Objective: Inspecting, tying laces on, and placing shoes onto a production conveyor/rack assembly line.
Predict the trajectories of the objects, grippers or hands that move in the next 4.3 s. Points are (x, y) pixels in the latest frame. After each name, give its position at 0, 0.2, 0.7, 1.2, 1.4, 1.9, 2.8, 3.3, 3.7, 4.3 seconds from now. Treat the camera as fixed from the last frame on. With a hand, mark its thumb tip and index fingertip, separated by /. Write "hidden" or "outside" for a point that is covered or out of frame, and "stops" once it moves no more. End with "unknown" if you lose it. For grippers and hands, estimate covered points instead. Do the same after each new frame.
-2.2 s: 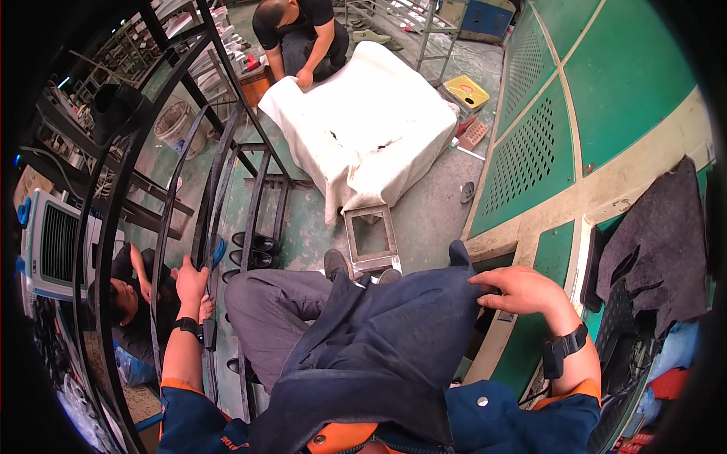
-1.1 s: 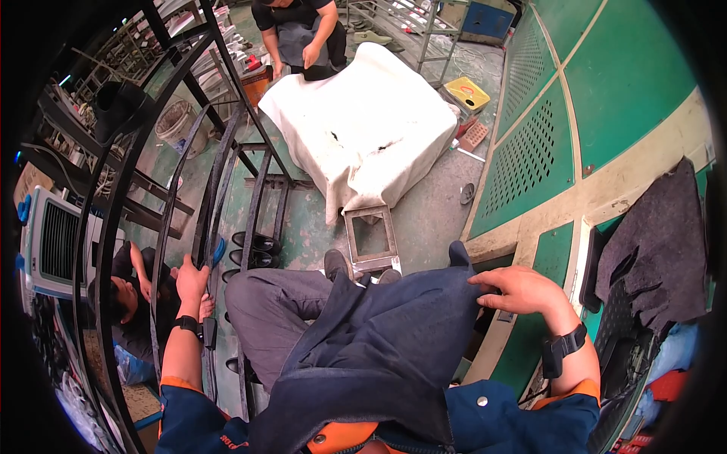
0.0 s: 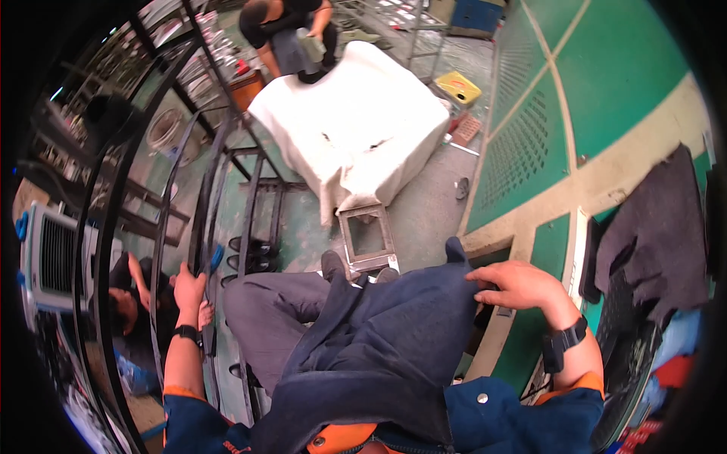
black leather lace-up shoe: hidden hidden (621, 384) (621, 384) (587, 406) (454, 398) (338, 329) (329, 344) (352, 300) (338, 331)
left hand: (199, 274)/(185, 264) (191, 276)/(176, 263) (198, 263)/(182, 245) (262, 245)/(265, 229) (357, 274)/(367, 261) (480, 384)/(503, 294) (346, 247)/(361, 254) (338, 269)/(357, 270) (324, 272)/(345, 257) (301, 309)/(322, 267)
right hand: (481, 299)/(471, 278) (463, 289)/(453, 268) (579, 279)/(586, 245) (616, 369)/(621, 362) (624, 377)/(618, 369) (622, 333)/(595, 288) (359, 264)/(346, 268) (341, 290)/(332, 287) (377, 229)/(356, 238) (374, 236)/(347, 241)

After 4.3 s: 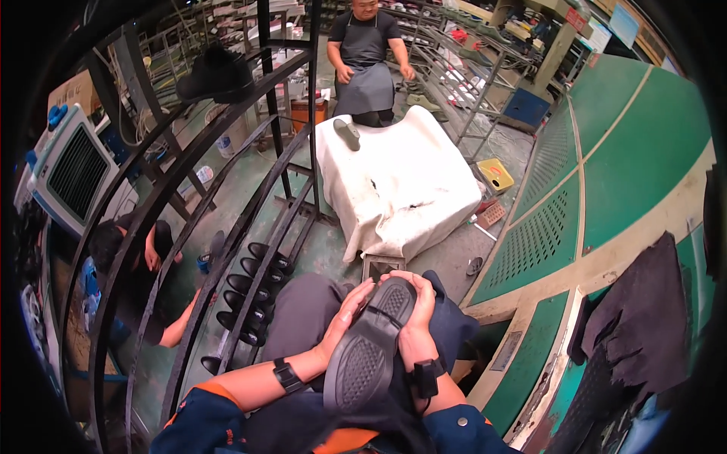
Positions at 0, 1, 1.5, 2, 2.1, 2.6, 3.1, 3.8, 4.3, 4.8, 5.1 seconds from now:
black leather lace-up shoe: (369, 344) (222, 299) (232, 311) (322, 281) (325, 275) (311, 288) (258, 309) (238, 326) stops
green shoe last: hidden (369, 289) (369, 78) stops
left hand: (349, 313)/(373, 287) (206, 333)/(226, 295) (232, 353)/(219, 300) (269, 321)/(274, 282) (262, 314)/(280, 291) (274, 334)/(270, 303) (254, 318)/(253, 310) (267, 358)/(266, 353) (260, 242)/(266, 232) (369, 313)/(379, 311) (401, 333)/(414, 329)
right hand: (418, 277)/(394, 274) (385, 290)/(364, 295) (332, 287)/(315, 292) (340, 306)/(332, 270) (328, 307)/(343, 260) (318, 311)/(331, 271) (303, 318)/(295, 304) (338, 338)/(333, 330) (570, 351)/(569, 348) (595, 449)/(599, 445) (596, 445)/(605, 445)

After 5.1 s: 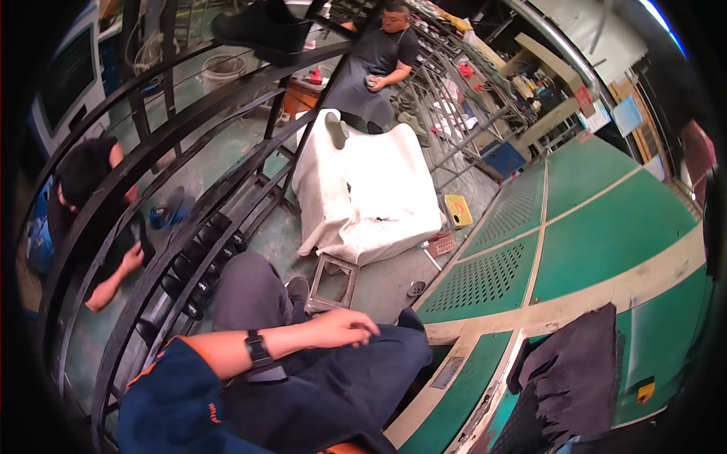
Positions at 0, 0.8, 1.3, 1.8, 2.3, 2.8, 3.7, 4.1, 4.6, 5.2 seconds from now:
black leather lace-up shoe: hidden (340, 351) (332, 355) (330, 347) (343, 353) (366, 317) (304, 311) (270, 297) (179, 302) (179, 321)
green shoe last: hidden hidden hidden hidden hidden hidden (356, 330) (389, 231) (320, 169) (320, 169)
left hand: (368, 336)/(379, 335) (344, 330)/(355, 342) (354, 298)/(350, 291) (358, 288)/(360, 301) (351, 298)/(363, 307) (333, 299)/(358, 309) (275, 337)/(298, 307) (241, 328)/(246, 272) (254, 310)/(255, 297) (197, 309)/(201, 309)
right hand: outside (397, 312)/(389, 311) (382, 308)/(374, 306) (365, 306)/(349, 304) (364, 313)/(348, 312) (389, 295)/(367, 289) (387, 327)/(361, 317) (403, 255)/(389, 244) (261, 280)/(255, 258) (271, 288)/(261, 279)

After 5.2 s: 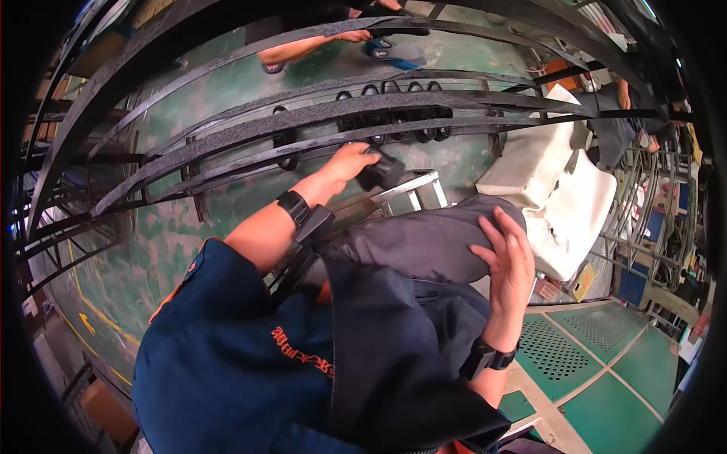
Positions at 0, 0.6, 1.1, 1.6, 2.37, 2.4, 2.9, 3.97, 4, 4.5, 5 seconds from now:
black leather lace-up shoe: (381, 169) (239, 167) hidden hidden (373, 30) stops
black leather lace-up shoe: hidden hidden outside outside outside outside (495, 384) (478, 308) (480, 308) (499, 312) (512, 313)
left hand: (377, 159)/(377, 162) (254, 192)/(253, 191) (432, 108)/(438, 108) (540, 194)/(539, 186) (552, 314)/(565, 312) (556, 333)/(573, 327) (545, 374)/(541, 345) (522, 283)/(515, 297) (523, 284)/(515, 296) (522, 274)/(514, 282) (498, 259)/(520, 272)
right hand: (511, 234)/(500, 212) (513, 295)/(505, 283) (541, 415)/(544, 403) outside (593, 350)/(599, 328) (597, 353)/(603, 329) (584, 391)/(585, 357) (522, 299)/(511, 282) (523, 300)/(511, 283) (538, 306)/(526, 288) (541, 299)/(534, 274)

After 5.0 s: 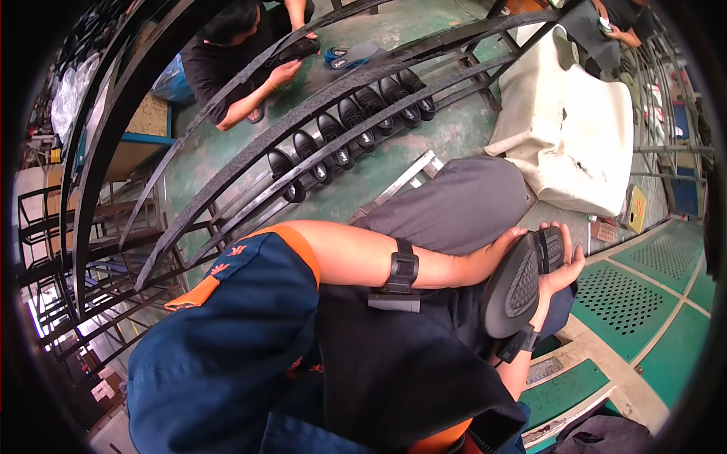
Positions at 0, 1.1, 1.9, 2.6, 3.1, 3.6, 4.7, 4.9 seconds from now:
black leather lace-up shoe: (523, 280) (410, 110) (550, 176) (335, 170) (288, 237) (226, 214) hidden hidden
green shoe last: hidden (543, 229) (568, 88) stops
left hand: (501, 218)/(530, 224) (354, 142)/(429, 116) (478, 275)/(504, 250) (336, 182)/(345, 170) (295, 241)/(286, 230) (269, 243)/(267, 237) (489, 138)/(481, 122) (503, 152)/(494, 131)
right hand: (578, 246)/(561, 219) (553, 262)/(524, 238) (561, 230)/(548, 170) (492, 214)/(471, 193) (501, 240)/(487, 228) (515, 247)/(507, 233) outside outside

